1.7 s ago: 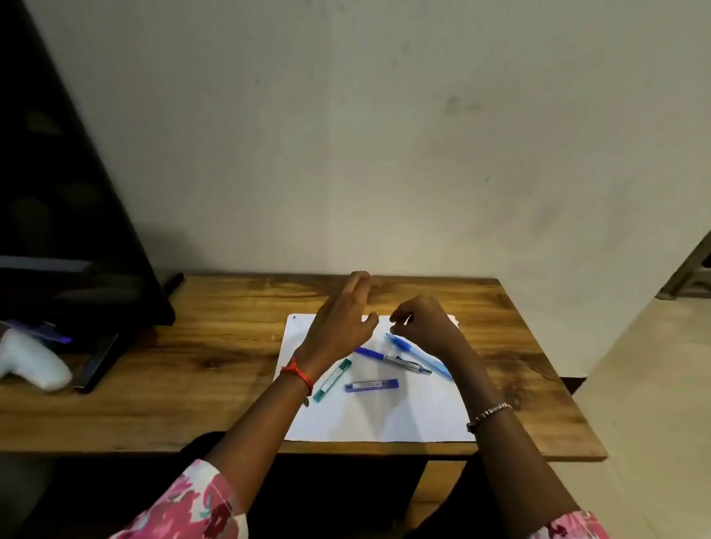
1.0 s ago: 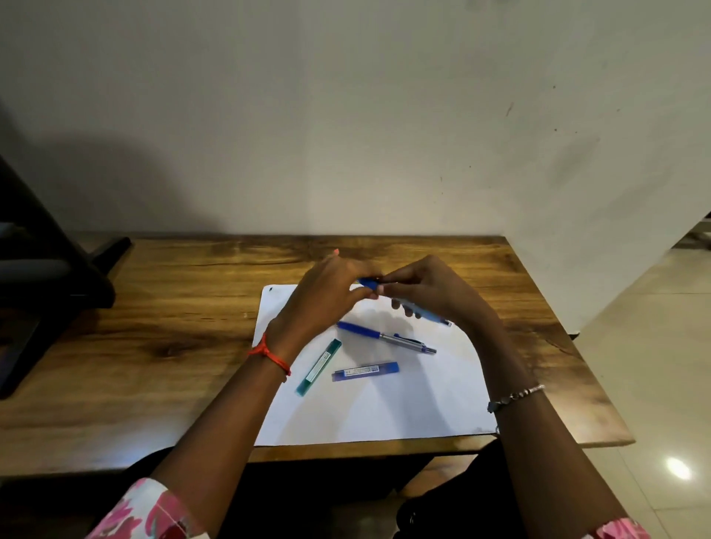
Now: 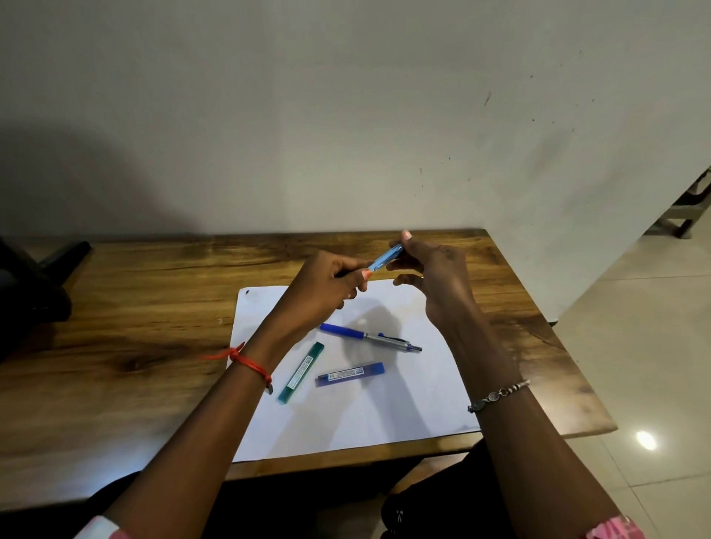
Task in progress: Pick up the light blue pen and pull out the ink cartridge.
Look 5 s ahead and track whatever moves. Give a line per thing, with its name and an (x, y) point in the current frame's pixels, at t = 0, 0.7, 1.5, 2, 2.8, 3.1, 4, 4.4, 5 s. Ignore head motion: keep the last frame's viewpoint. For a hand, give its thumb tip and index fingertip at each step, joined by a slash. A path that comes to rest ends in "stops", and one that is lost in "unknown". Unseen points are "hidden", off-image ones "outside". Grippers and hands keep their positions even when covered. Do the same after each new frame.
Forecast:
light blue mechanical pencil: (367, 270) (356, 278) (349, 284) (348, 287) (346, 291) (343, 297) (342, 316) (349, 322) (349, 322)
blue pencil lead case: (350, 374) (350, 374) (350, 374) (350, 374) (350, 374) (350, 374) (350, 374) (350, 374) (344, 324)
light blue pencil end cap: (400, 246) hidden hidden hidden (405, 312) stops
blue lead case cap: (379, 368) (379, 368) (379, 368) (379, 368) (379, 368) (379, 368) (379, 368) (379, 368) (373, 310)
left hand: (367, 269)/(376, 277) (354, 274)/(362, 274) (347, 280)/(353, 276) (348, 282)/(352, 279) (345, 287)/(350, 279) (340, 292)/(346, 283) (340, 291)/(343, 282) (334, 288)/(336, 283) (346, 287)/(351, 293)
right hand: (404, 235)/(391, 246) (408, 246)/(401, 250) (410, 318)/(415, 318) (419, 298)/(419, 299) (413, 310)/(421, 314) (394, 289)/(391, 276) (379, 305)/(371, 301) (359, 347)/(352, 339) (358, 333)/(354, 321)

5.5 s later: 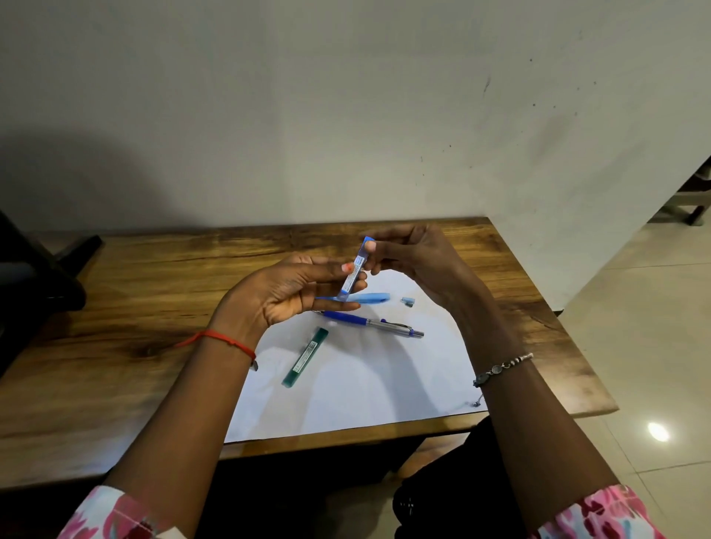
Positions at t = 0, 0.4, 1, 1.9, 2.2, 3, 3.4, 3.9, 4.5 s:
blue pencil lead case: (355, 269) (355, 284) (353, 283) (342, 287) (340, 291) stops
blue lead case cap: (368, 241) (367, 259) (377, 256) hidden hidden hidden hidden hidden (391, 289)
left hand: (351, 271)/(366, 271) (359, 274)/(369, 274) (357, 277)/(366, 279) (354, 275)/(358, 284) (356, 280)/(356, 289) (352, 290)/(352, 303) (354, 289)/(356, 300) (351, 288)/(354, 300) (349, 283)/(358, 292)
right hand: (367, 250)/(360, 240) (368, 257)/(364, 253) (378, 254)/(376, 256) (371, 292)/(361, 287) (370, 294)/(360, 291) (370, 299)/(359, 297) (370, 302)/(359, 302) (368, 304)/(359, 306) (368, 278)/(366, 283)

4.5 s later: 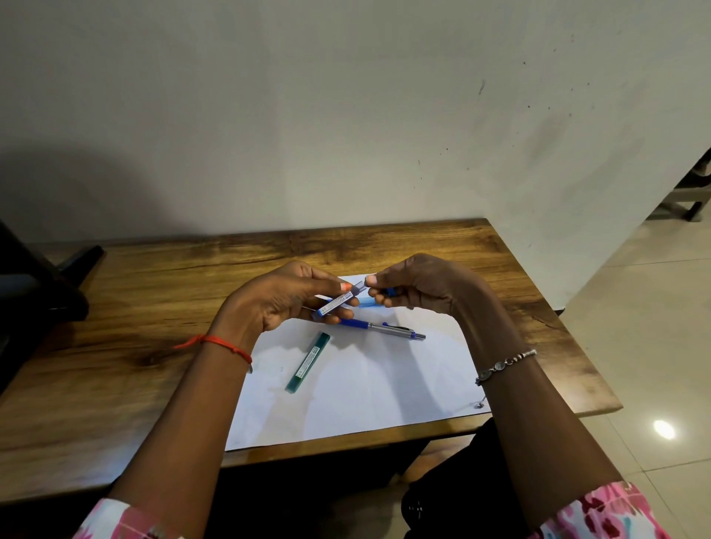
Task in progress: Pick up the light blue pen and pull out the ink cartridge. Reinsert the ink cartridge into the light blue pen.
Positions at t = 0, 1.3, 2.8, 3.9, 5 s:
blue pencil lead case: (339, 300) (348, 279) stops
blue lead case cap: (391, 292) (401, 253) (367, 251) (369, 257) (366, 268)
left hand: (349, 288)/(358, 296) (351, 265)/(365, 261) (356, 264)/(368, 262) (354, 267)/(365, 268) (352, 269)/(356, 269)
right hand: (368, 282)/(366, 287) (388, 239)/(378, 243) (368, 253)/(366, 247) (373, 264)/(366, 249) (371, 275)/(364, 262)

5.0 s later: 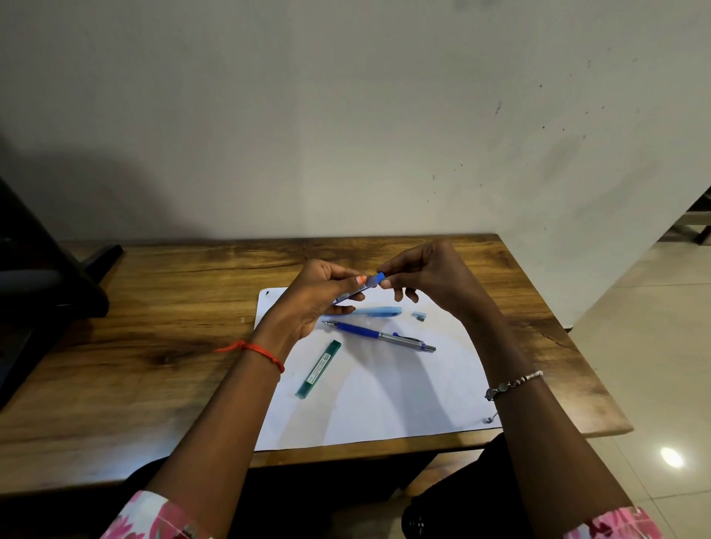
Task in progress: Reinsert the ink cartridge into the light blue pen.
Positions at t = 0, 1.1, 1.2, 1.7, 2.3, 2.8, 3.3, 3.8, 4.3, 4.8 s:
light blue mechanical pencil: (362, 312) (362, 312) (362, 312) (362, 312) (370, 270) stops
blue pencil lead case: (359, 289) (370, 360) stops
blue lead case cap: (379, 278) (396, 357) stops
thin pencil lead: hidden hidden hidden (396, 272) (418, 230) (407, 229) (400, 235) hidden hidden hidden
left hand: (365, 279)/(369, 279) (366, 280)/(370, 281) (370, 282)/(374, 284) (366, 293)/(367, 286) (365, 273)/(364, 267) (372, 272)/(369, 264) stops
right hand: (384, 285)/(378, 272) (390, 335)/(390, 324) (388, 301)/(390, 299) (404, 264)/(401, 271) (423, 221)/(425, 210) (417, 216)/(420, 202) (406, 223)/(410, 208) (417, 241)/(408, 245) (414, 322)/(439, 304) (414, 317)/(437, 302)

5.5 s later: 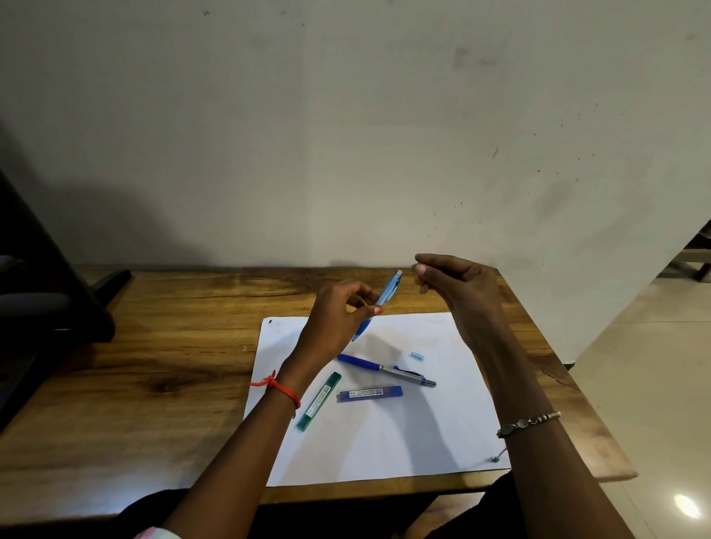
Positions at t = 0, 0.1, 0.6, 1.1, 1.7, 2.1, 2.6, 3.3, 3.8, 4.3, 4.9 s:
light blue mechanical pencil: (378, 304) (378, 304) (379, 307) (380, 306) (382, 307) (387, 305) (379, 283) (382, 285) (391, 294) stops
light blue pencil end cap: (417, 357) (417, 357) (417, 357) (417, 357) (417, 357) (417, 357) (413, 378) (425, 259) (413, 265) (413, 267) (412, 270)
small dark pencil eraser plug: (413, 267) (410, 264) (402, 272) (404, 271) (406, 272) (408, 270) (392, 240) (396, 239) (413, 260) stops
left hand: (379, 305)/(375, 295) (380, 304)/(376, 295) (381, 305)/(377, 297) (383, 306)/(378, 297) (384, 303)/(381, 297) (387, 300)/(386, 294) (382, 281)/(376, 276) (386, 283)/(382, 277) (392, 296)/(390, 287) stops
right hand: (416, 272)/(416, 256) (414, 268)/(414, 251) (405, 272)/(401, 259) (410, 273)/(402, 256) (412, 271)/(404, 259) (412, 273)/(403, 256) (416, 362)/(416, 351) (431, 252)/(431, 236) (420, 251)/(421, 236) stops

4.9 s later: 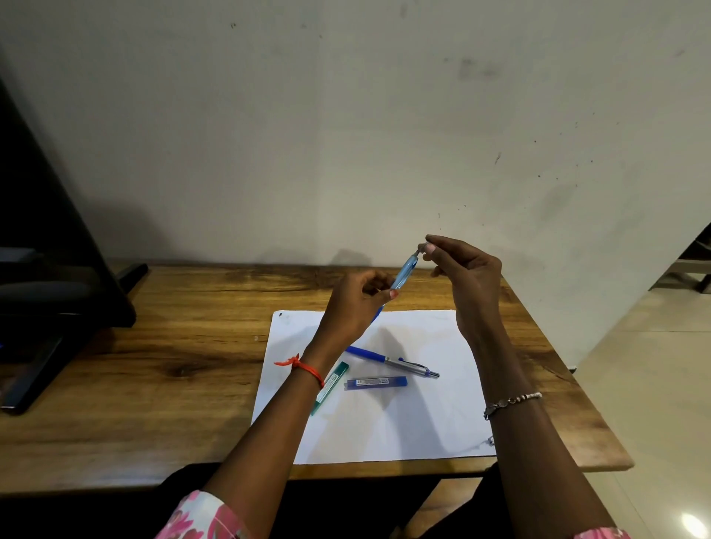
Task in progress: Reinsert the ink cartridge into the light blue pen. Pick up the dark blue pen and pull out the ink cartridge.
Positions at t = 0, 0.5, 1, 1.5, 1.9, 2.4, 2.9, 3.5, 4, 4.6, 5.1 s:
light blue mechanical pencil: (394, 288) (395, 287) (394, 289) (410, 271) (444, 223) (446, 227) (445, 231) stops
light blue pencil end cap: (422, 248) (418, 253) (415, 258) (438, 220) (487, 170) (485, 177) (482, 181) (482, 183) (484, 182) (484, 186) (475, 187)
left hand: (394, 288)/(392, 280) (393, 288)/(392, 281) (393, 289)/(393, 281) (394, 269)/(405, 271) (388, 278)/(401, 282) (395, 287)/(409, 288) (397, 289)/(410, 290) (399, 291)/(411, 293) (401, 293)/(413, 294) stops
right hand: (426, 248)/(426, 235) (421, 251)/(422, 239) (416, 257)/(409, 257) (435, 219)/(410, 236) (481, 162)/(465, 203) (478, 173)/(465, 203) (476, 176)/(462, 206) (478, 176)/(463, 206) (478, 177)/(464, 206) (478, 178)/(464, 207) (471, 178)/(458, 208)

